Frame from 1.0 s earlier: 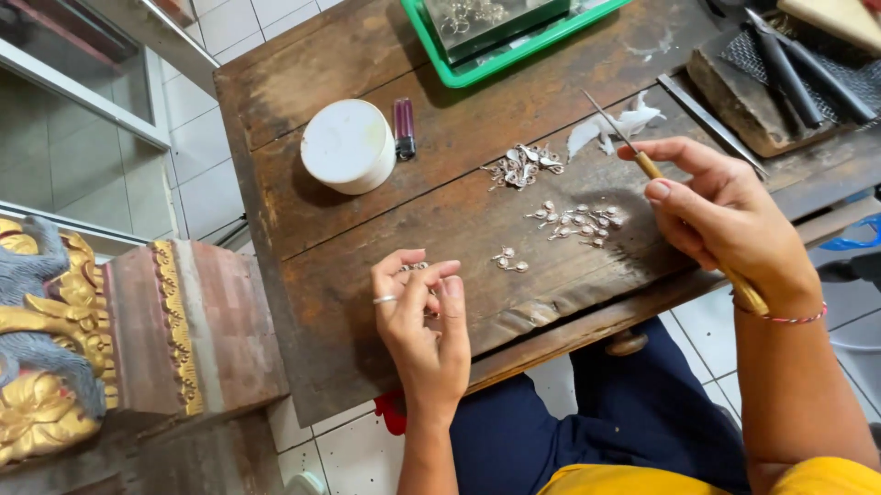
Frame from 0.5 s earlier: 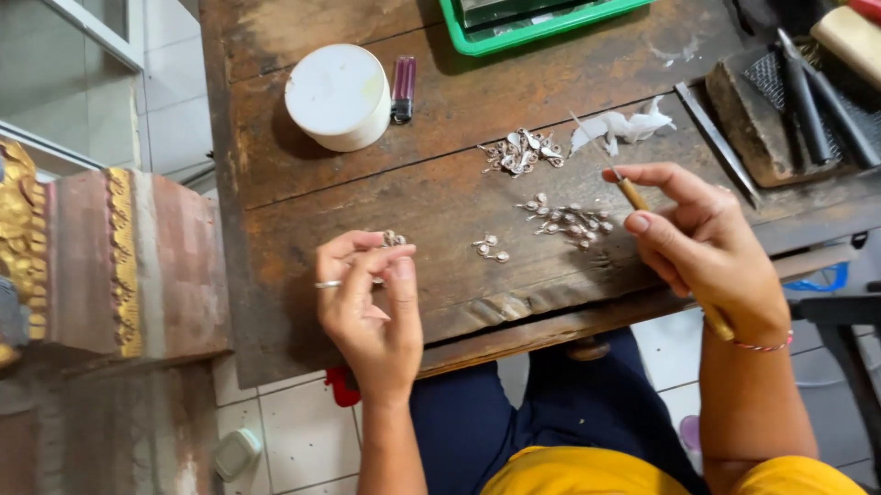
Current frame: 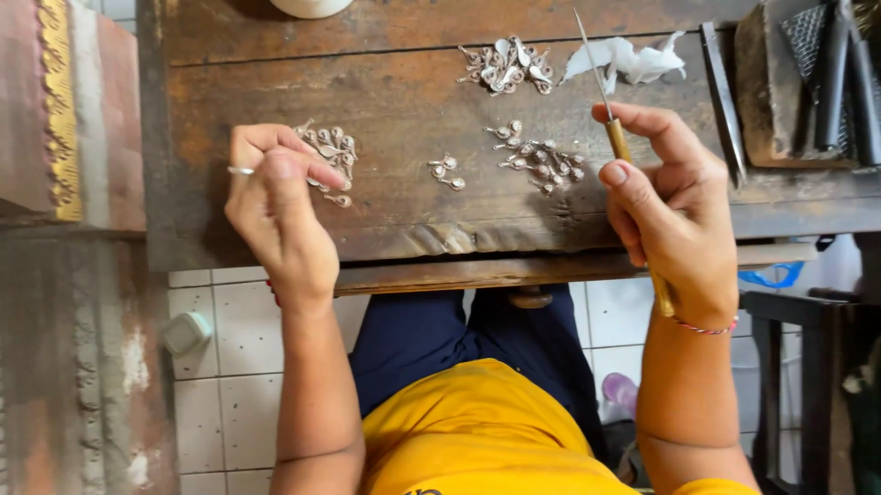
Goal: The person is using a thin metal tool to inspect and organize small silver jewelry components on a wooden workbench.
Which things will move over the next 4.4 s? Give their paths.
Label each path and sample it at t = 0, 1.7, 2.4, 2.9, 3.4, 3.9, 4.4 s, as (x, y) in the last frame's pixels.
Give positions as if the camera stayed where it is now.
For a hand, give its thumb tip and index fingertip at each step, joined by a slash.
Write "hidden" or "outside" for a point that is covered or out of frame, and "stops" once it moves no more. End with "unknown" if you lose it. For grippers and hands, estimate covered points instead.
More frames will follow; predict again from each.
thin metal tool with wooden handle: (622, 154) hidden hidden (665, 160) (652, 168) stops
left hand: (273, 159)/(342, 186) (306, 257)/(314, 246) (400, 43)/(407, 21) (445, 74)/(452, 51) (449, 78)/(450, 56) (438, 47)/(452, 48) (426, 38)/(454, 40)

